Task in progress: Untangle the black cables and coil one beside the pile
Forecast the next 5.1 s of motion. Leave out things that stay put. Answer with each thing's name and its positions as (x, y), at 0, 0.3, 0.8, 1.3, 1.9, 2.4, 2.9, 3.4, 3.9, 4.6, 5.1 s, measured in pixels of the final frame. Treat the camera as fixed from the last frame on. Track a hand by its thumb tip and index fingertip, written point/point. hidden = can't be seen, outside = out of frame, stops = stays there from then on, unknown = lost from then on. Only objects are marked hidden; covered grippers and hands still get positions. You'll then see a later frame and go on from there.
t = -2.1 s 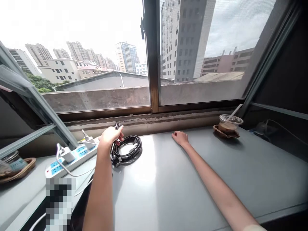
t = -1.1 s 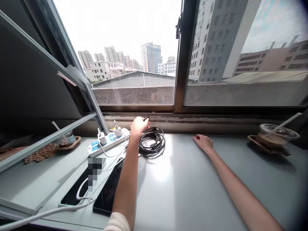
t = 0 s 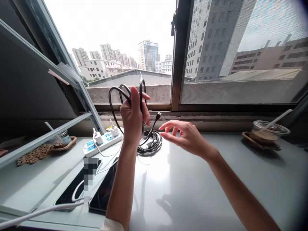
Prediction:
black cable: (127, 103) (134, 109) (121, 114) (162, 113) (127, 110) (92, 107) (97, 108) (109, 120) (130, 117) (182, 122) (188, 123)
left hand: (136, 86)/(150, 102) (164, 96)/(172, 106) (148, 91)/(147, 91) (171, 108)/(163, 120) unknown
right hand: (162, 134)/(163, 132) (149, 148)/(154, 150) (146, 143)/(142, 146) (149, 146)/(151, 148) (146, 144)/(147, 141) (148, 144)/(143, 135) (155, 143)/(156, 136) (155, 142)/(155, 134) (163, 120)/(159, 118) (233, 107)/(206, 95) (260, 104)/(254, 68)

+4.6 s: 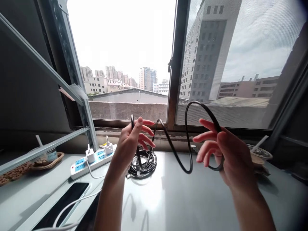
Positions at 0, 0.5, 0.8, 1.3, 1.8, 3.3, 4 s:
black cable: (178, 144) (181, 149) (169, 150) (187, 153) (203, 152) (207, 133) (183, 139)
left hand: (147, 117)/(154, 124) (151, 124)/(152, 119) (164, 126)/(164, 144) (178, 132)/(169, 159) (177, 134)/(174, 123) (180, 136)/(184, 141) (164, 125)/(164, 124)
right hand: (215, 136)/(196, 124) (232, 136)/(226, 109) (173, 170)/(192, 120) (188, 149)/(191, 118) (210, 149)/(212, 125) unknown

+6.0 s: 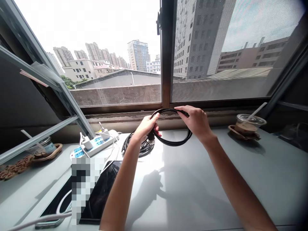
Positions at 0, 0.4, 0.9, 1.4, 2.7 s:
black cable: (172, 127) (176, 136) (175, 139) stops
black cable: hidden hidden hidden (138, 142) (105, 118)
left hand: (162, 113)/(156, 122) (167, 136)/(163, 127) (159, 124)/(158, 121) (155, 140)/(151, 131) (127, 91)/(117, 93)
right hand: (178, 112)/(175, 109) (180, 126)/(178, 125) (181, 126)/(180, 124) (177, 117)/(177, 121) (147, 142)/(147, 140)

